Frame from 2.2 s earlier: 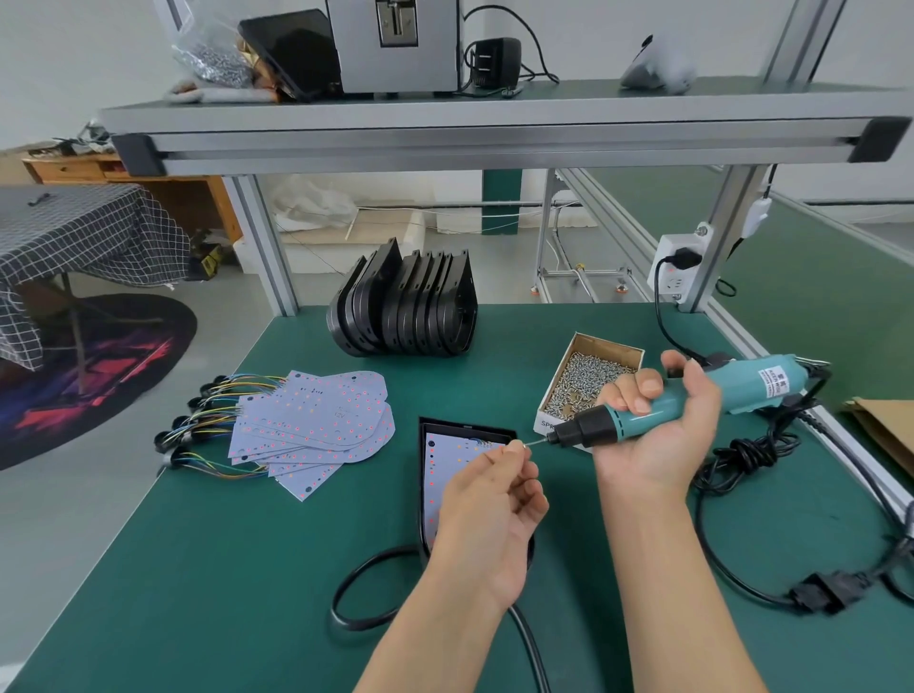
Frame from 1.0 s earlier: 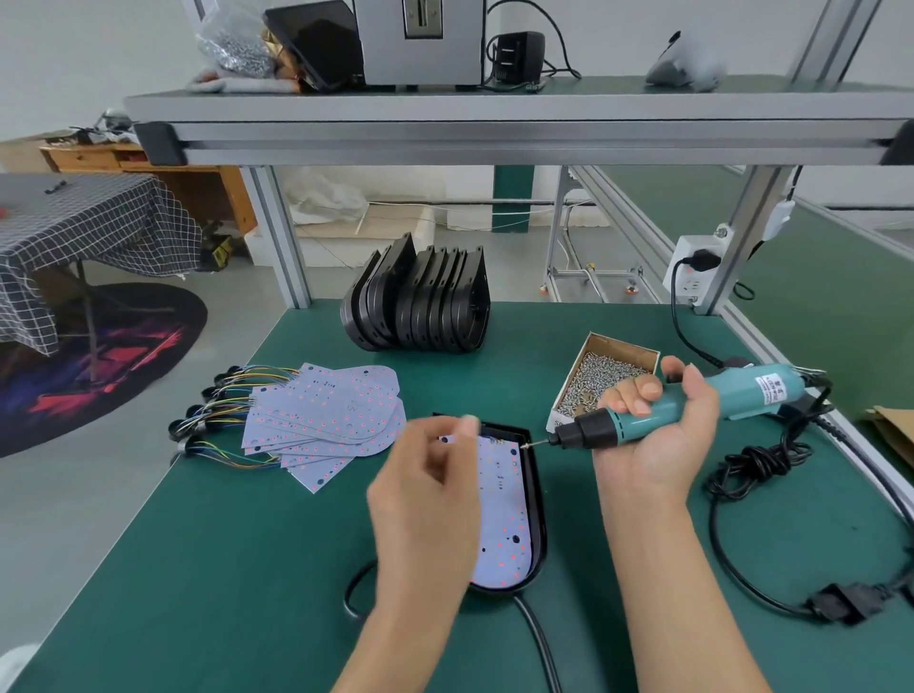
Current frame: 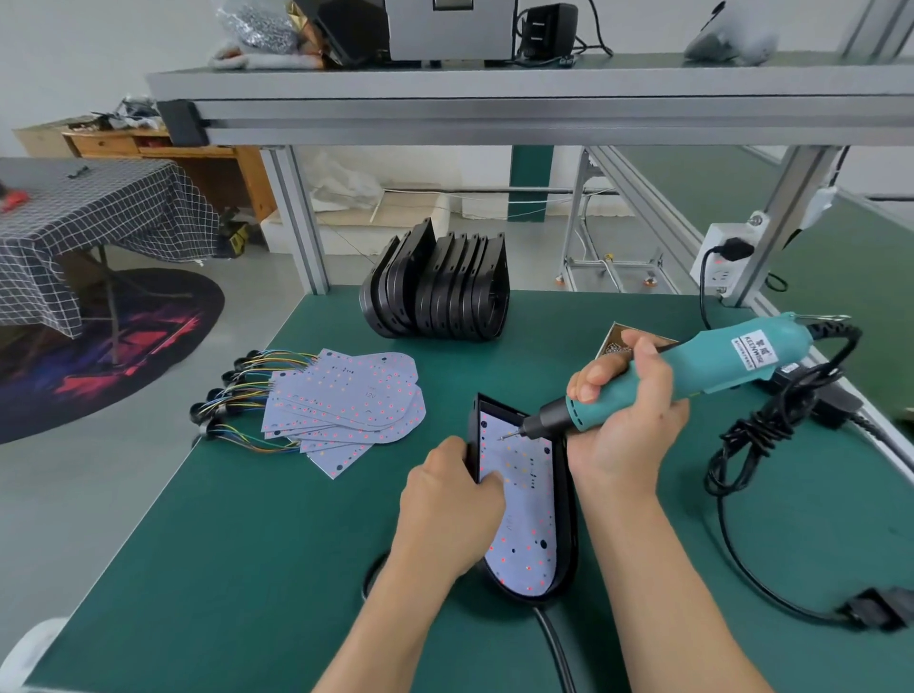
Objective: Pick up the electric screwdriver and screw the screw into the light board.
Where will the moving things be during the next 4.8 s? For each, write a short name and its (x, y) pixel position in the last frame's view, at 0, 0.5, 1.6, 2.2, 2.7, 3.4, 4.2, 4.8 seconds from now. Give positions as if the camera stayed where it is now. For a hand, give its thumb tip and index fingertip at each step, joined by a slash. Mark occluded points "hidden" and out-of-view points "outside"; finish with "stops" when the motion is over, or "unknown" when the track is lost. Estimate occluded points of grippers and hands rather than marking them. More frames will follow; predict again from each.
teal electric screwdriver: (671, 374) (669, 370) (659, 363) (649, 361) (650, 361) (771, 395) (775, 405) (769, 404)
assembled light board in black housing: (521, 500) (529, 499) (530, 498) (530, 501) (531, 501) (544, 513) stops
left hand: (485, 470)/(468, 483) (494, 466)/(473, 481) (493, 467)/(472, 483) (493, 467)/(472, 484) (493, 469)/(472, 485) (481, 420)/(455, 426) (602, 386)/(614, 381) (621, 378)/(618, 378)
right hand: (631, 344)/(623, 345) (620, 341)/(617, 342) (598, 337)/(601, 349) (592, 336)/(592, 333) (587, 336)/(594, 343) (757, 351)/(740, 343) (756, 367)/(743, 360) (751, 367)/(737, 360)

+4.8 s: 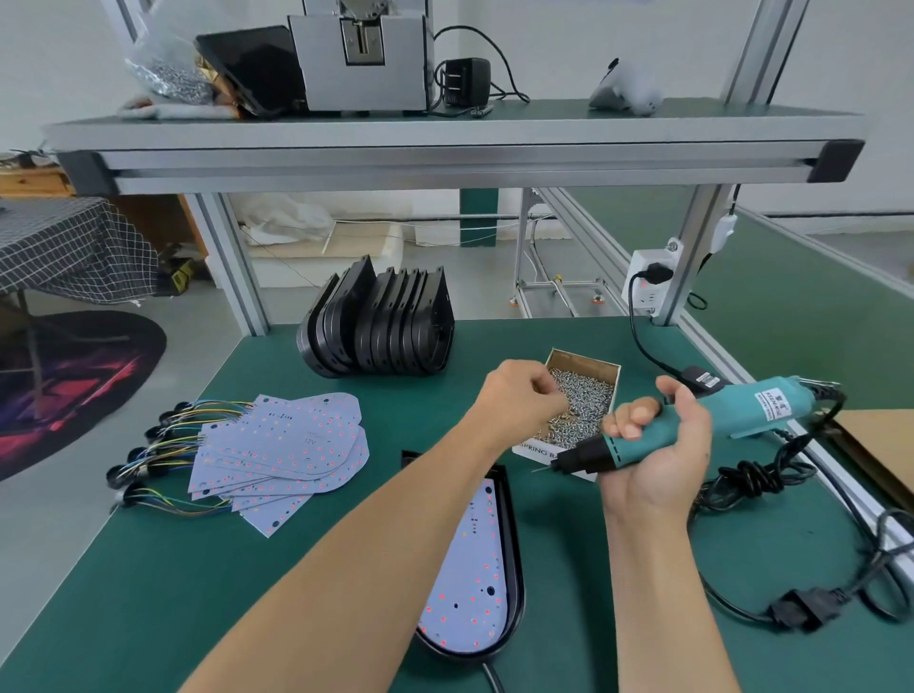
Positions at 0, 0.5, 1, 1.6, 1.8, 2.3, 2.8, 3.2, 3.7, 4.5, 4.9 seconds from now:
teal electric screwdriver: (685, 424) (678, 423) (665, 421) (663, 420) (663, 421) (653, 428) (651, 425) (634, 425) (586, 425) (561, 423) (559, 424)
assembled light board in black housing: (466, 560) (466, 560) (466, 560) (466, 560) (466, 560) (466, 560) (466, 560) (458, 560) (420, 504) (407, 489) (404, 489)
small silver screw: hidden (537, 418) (490, 450) (503, 457) (505, 457) (514, 456) (497, 463) (482, 476) (439, 517) (417, 534) (414, 537)
left hand: (558, 405)/(554, 406) (528, 410)/(530, 406) (487, 445)/(489, 465) (492, 450)/(499, 470) (490, 451)/(499, 463) (498, 458)/(507, 457) (382, 470)/(380, 499) (440, 547)/(421, 556) (397, 503)/(392, 499) (379, 489)/(370, 490) (375, 487)/(364, 490)
right hand: (668, 390)/(655, 384) (660, 386)/(648, 383) (662, 379)/(650, 379) (654, 380)/(642, 380) (654, 380)/(642, 382) (656, 384)/(643, 388) (650, 382)/(638, 387) (626, 382)/(617, 388) (560, 388)/(547, 391) (524, 399)/(512, 398) (515, 403)/(506, 403)

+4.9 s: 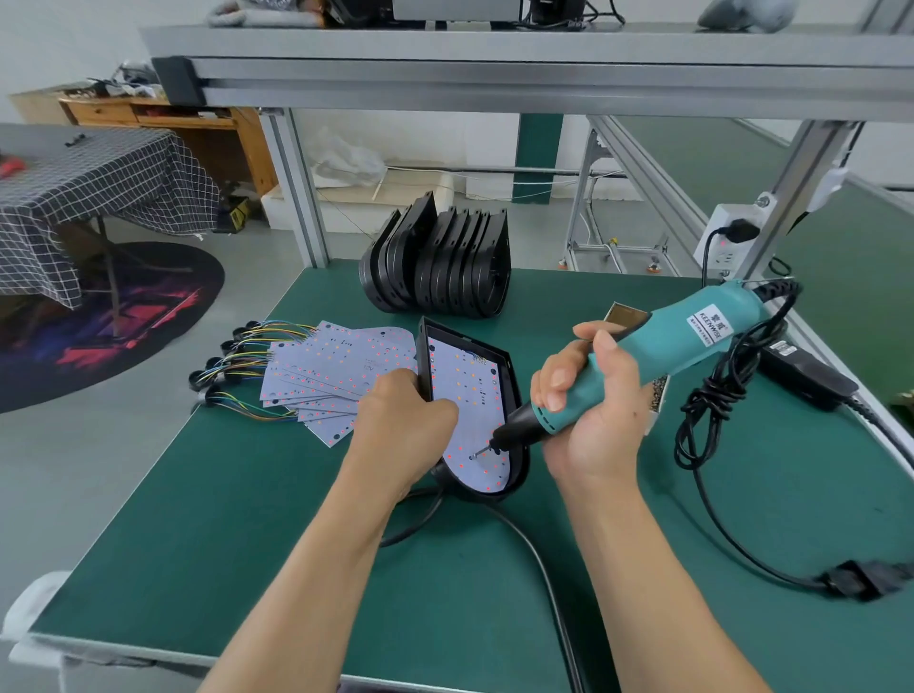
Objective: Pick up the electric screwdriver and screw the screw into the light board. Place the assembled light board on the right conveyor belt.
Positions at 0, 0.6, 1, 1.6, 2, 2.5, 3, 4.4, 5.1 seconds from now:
teal electric screwdriver: (631, 363) (626, 360) (619, 363) (616, 361) (671, 330) (641, 473) (612, 506) (642, 522) (642, 522)
assembled light board in black housing: (471, 407) (468, 411) (471, 415) (470, 413) (469, 423) (460, 411) (467, 455) (452, 450) (576, 486)
left hand: (433, 412)/(423, 412) (430, 417)/(419, 417) (435, 420)/(421, 414) (436, 419)/(422, 416) (435, 423)/(424, 427) (441, 409)/(434, 408) (444, 437)/(446, 426) (430, 421)/(462, 396) (522, 441)/(514, 403)
right hand: (587, 339)/(577, 338) (567, 345)/(566, 355) (561, 345)/(562, 355) (560, 346)/(548, 339) (607, 315)/(587, 309) (597, 420)/(598, 439) (570, 478)/(600, 463) (570, 309)/(570, 318) (628, 356)/(603, 332)

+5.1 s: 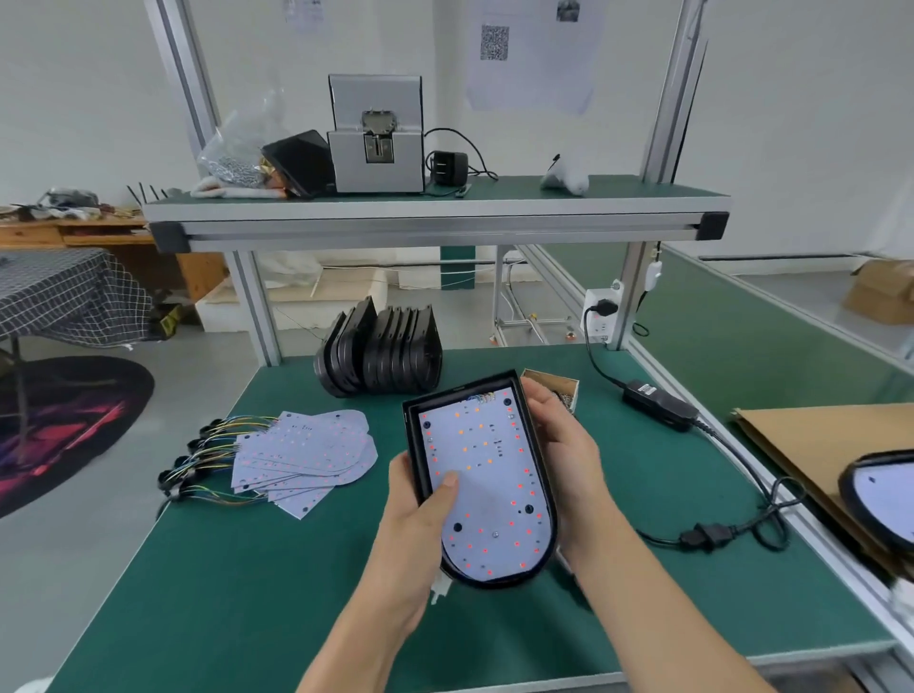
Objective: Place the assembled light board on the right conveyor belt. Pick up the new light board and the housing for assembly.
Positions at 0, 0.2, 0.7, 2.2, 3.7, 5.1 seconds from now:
assembled light board in black housing: (481, 479) (504, 478) (786, 472) outside outside hidden
left hand: (456, 473)/(448, 447) (468, 464)/(475, 448) (710, 455)/(715, 442) (883, 472)/(862, 434) (571, 402)/(577, 413) (404, 391)/(409, 350)
right hand: (520, 404)/(503, 390) (559, 423)/(522, 420) (756, 508)/(770, 462) outside (614, 390)/(609, 374) (439, 342)/(441, 347)

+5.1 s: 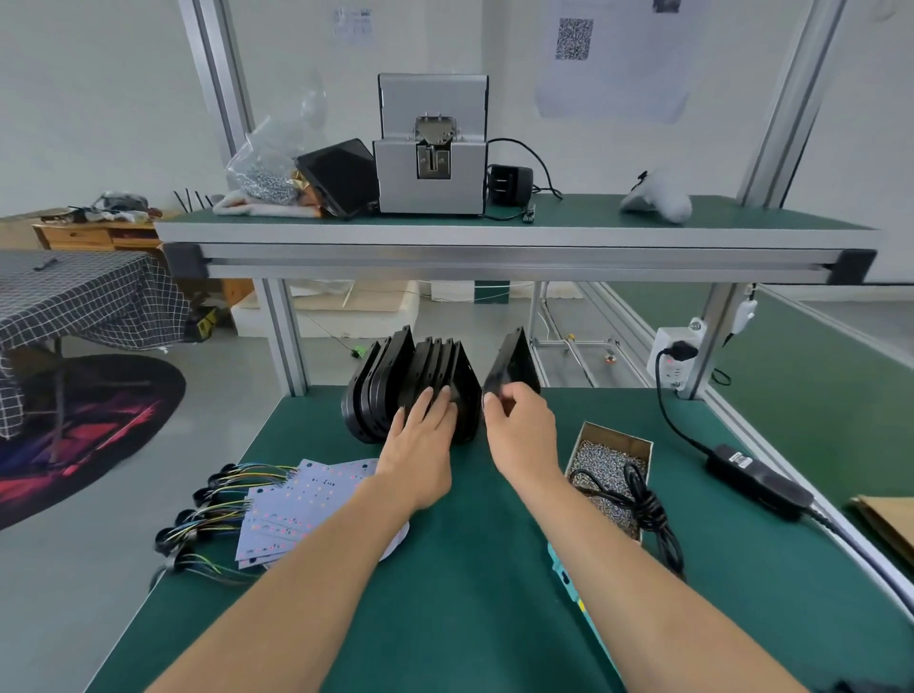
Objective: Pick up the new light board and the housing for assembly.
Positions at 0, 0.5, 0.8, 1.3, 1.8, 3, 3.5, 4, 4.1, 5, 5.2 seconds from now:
empty black plastic housing: (514, 372) (468, 577) (458, 639) (455, 651) (455, 651) (455, 651) (455, 651) (455, 651) (455, 651) (453, 657) (451, 658)
white LED light board with cable: (336, 497) (336, 497) (336, 497) (336, 497) (355, 494) (336, 495) (524, 532) (667, 507) (646, 544) outside outside
left hand: (444, 446)/(452, 396) (425, 568)/(413, 621) (405, 622)/(389, 687) (232, 550)/(228, 519) (275, 545)/(241, 493) (218, 481)/(119, 461) (153, 410)/(164, 416) (224, 465)/(238, 487) (298, 485)/(306, 516) (431, 539)/(432, 531) (425, 545)/(427, 544)
right hand: (490, 394)/(492, 397) outside/(451, 686) outside (369, 575)/(374, 592) (277, 460)/(280, 454) (316, 347)/(296, 368) (537, 327)/(522, 344) (669, 339)/(657, 358) (626, 388)/(606, 392) (504, 564)/(550, 599) (485, 561)/(526, 605)

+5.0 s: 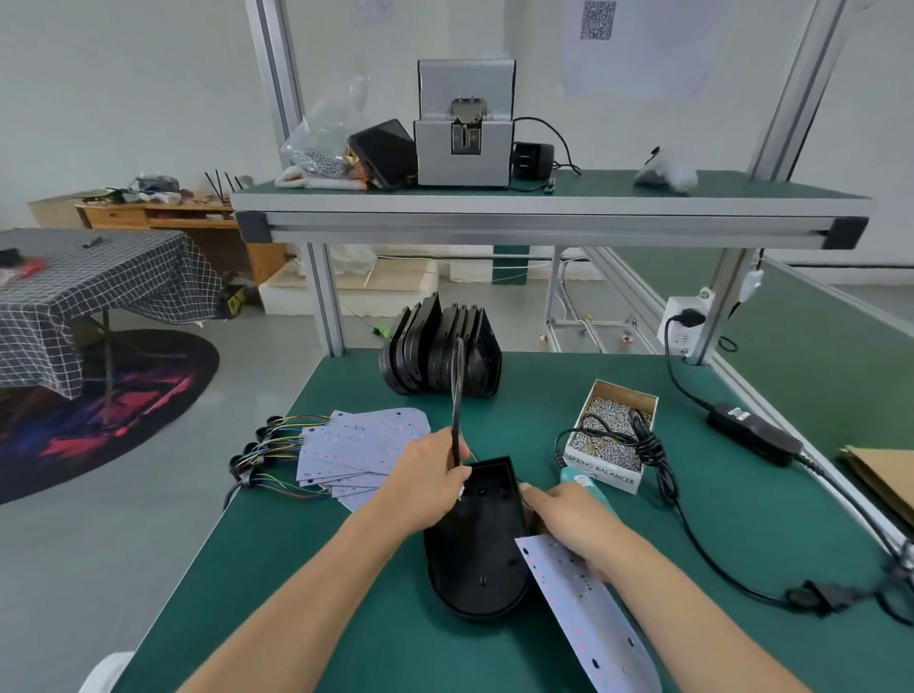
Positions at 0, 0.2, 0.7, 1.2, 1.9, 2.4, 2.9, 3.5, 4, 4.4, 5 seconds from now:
empty black plastic housing: (481, 540) (480, 538) (479, 531) (474, 513) (490, 523) (492, 515) (493, 529) (495, 500) (573, 389) (623, 296) (580, 391)
white LED light board with cable: (588, 622) (577, 620) (568, 617) (557, 610) (583, 621) (567, 634) (574, 643) (571, 627) (611, 537) (674, 462) (665, 530)
left hand: (460, 463)/(461, 457) (455, 468)/(457, 465) (464, 470)/(452, 461) (466, 436)/(448, 430) (471, 445)/(465, 434) (472, 440)/(463, 423) (478, 438)/(460, 378) (475, 467)/(492, 461) (422, 503)/(427, 520) (437, 554)/(423, 485) (449, 364)/(458, 335)
right hand: (522, 487)/(560, 510) (506, 481)/(540, 516) (506, 490)/(520, 512) (509, 473)/(539, 506) (524, 471)/(560, 509) (527, 465)/(549, 509) (527, 472)/(542, 521) (530, 464)/(517, 501) (604, 368)/(577, 380) (655, 283)/(629, 302) (605, 356)/(592, 381)

